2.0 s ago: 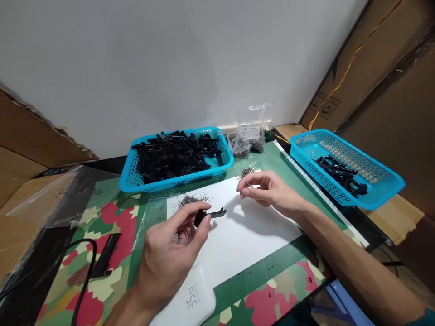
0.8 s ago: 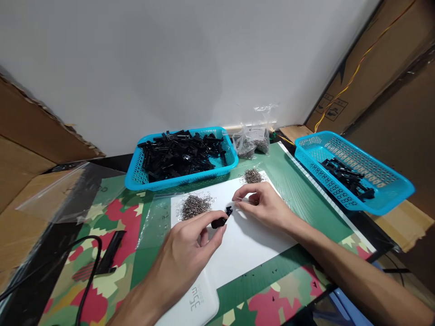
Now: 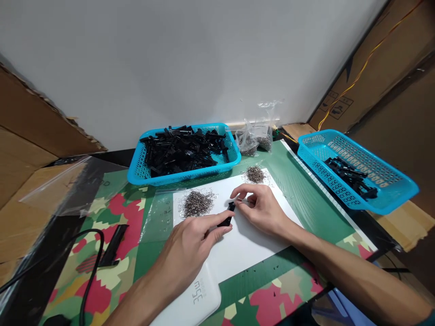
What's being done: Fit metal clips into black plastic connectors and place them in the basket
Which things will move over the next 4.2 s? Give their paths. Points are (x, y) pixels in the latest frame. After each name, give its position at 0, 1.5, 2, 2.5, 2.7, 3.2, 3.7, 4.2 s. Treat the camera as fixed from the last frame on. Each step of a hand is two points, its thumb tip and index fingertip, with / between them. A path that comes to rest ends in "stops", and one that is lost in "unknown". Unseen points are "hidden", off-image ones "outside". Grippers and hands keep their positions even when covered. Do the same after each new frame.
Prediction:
left hand: (227, 224)/(237, 211) (223, 223)/(235, 214) (224, 223)/(234, 214) (223, 218)/(228, 211) (222, 219)/(228, 212) (226, 218)/(233, 209) (224, 220)/(230, 215) (223, 222)/(233, 217)
right hand: (238, 202)/(230, 202) (243, 208)/(231, 202) (244, 208)/(236, 205) (242, 206)/(237, 209) (242, 207)/(238, 210) (249, 182)/(241, 189) (245, 181)/(234, 183) (239, 185)/(237, 195)

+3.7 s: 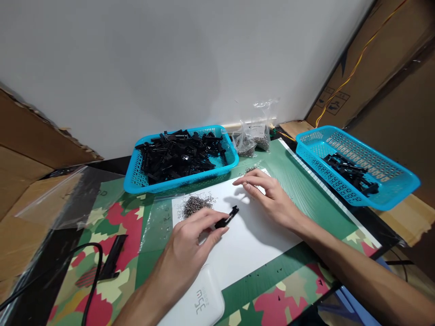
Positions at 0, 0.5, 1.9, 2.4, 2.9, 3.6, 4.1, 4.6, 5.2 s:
black plastic connector: (226, 218) (230, 219) (217, 205) (323, 133) hidden hidden hidden hidden hidden
black plastic connector: hidden hidden hidden hidden hidden hidden (208, 136) (208, 183) (228, 197)
thin metal pin: hidden (243, 193) (236, 210) hidden hidden hidden hidden hidden hidden
right hand: (244, 184)/(233, 186) (238, 188)/(237, 199) (227, 203)/(223, 198) (321, 136)/(319, 138) (314, 134)/(314, 132) (251, 179)/(257, 189) (251, 187)/(256, 196) (247, 187)/(242, 185) (243, 195)/(240, 194)

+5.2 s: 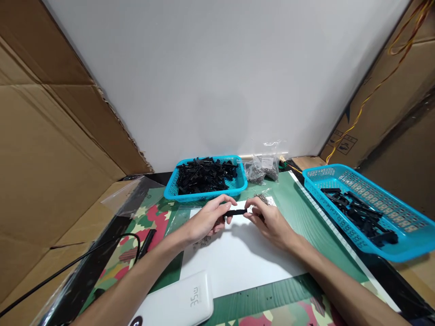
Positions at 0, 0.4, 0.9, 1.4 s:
black plastic connector: (235, 213) (208, 202) (207, 205) (205, 210)
left hand: (236, 203)/(236, 208) (216, 205)/(216, 206) (206, 201)/(207, 205) (207, 205)/(206, 208)
right hand: (247, 213)/(245, 213) (241, 221)/(235, 216) (219, 242)/(211, 243) (219, 253)/(210, 254)

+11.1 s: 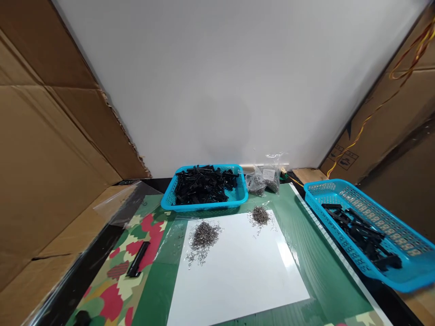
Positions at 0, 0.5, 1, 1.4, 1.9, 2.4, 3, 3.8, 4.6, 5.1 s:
black plastic connector: hidden hidden (115, 251) (209, 216) (225, 249) (230, 239) (227, 234) (233, 244) (233, 244) (247, 263)
thin metal pin: hidden hidden hidden hidden hidden hidden (254, 234) (261, 247) (258, 255) (258, 240)

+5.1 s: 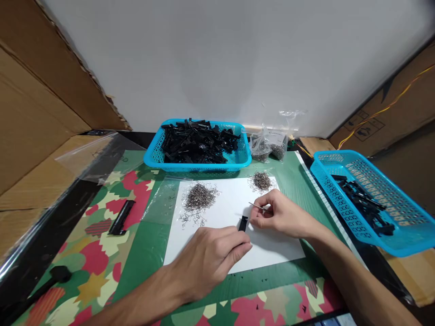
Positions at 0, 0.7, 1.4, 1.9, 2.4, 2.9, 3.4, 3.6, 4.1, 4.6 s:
black plastic connector: (243, 226) (242, 224) (242, 219) (243, 220) (244, 221) (247, 223) (245, 225) (245, 225) (250, 243) (294, 325)
thin metal pin: (256, 206) (254, 206) (252, 195) (250, 201) (252, 199) (253, 200) (254, 200) (255, 202) (257, 195) hidden
left hand: (247, 243)/(247, 253) (241, 235)/(243, 252) (241, 225)/(246, 241) (241, 230)/(248, 243) (235, 233)/(246, 247) (235, 233)/(245, 249) (233, 239)/(248, 252) (231, 240)/(247, 252) (255, 264)/(253, 263) (271, 320)/(256, 325)
right hand: (256, 223)/(258, 228) (252, 219)/(254, 224) (253, 199)/(250, 210) (248, 192)/(248, 205) (248, 200)/(247, 214) (249, 200)/(249, 217) (251, 200)/(249, 215) (251, 204)/(249, 217) (255, 195)/(250, 203) (212, 217)/(207, 221)

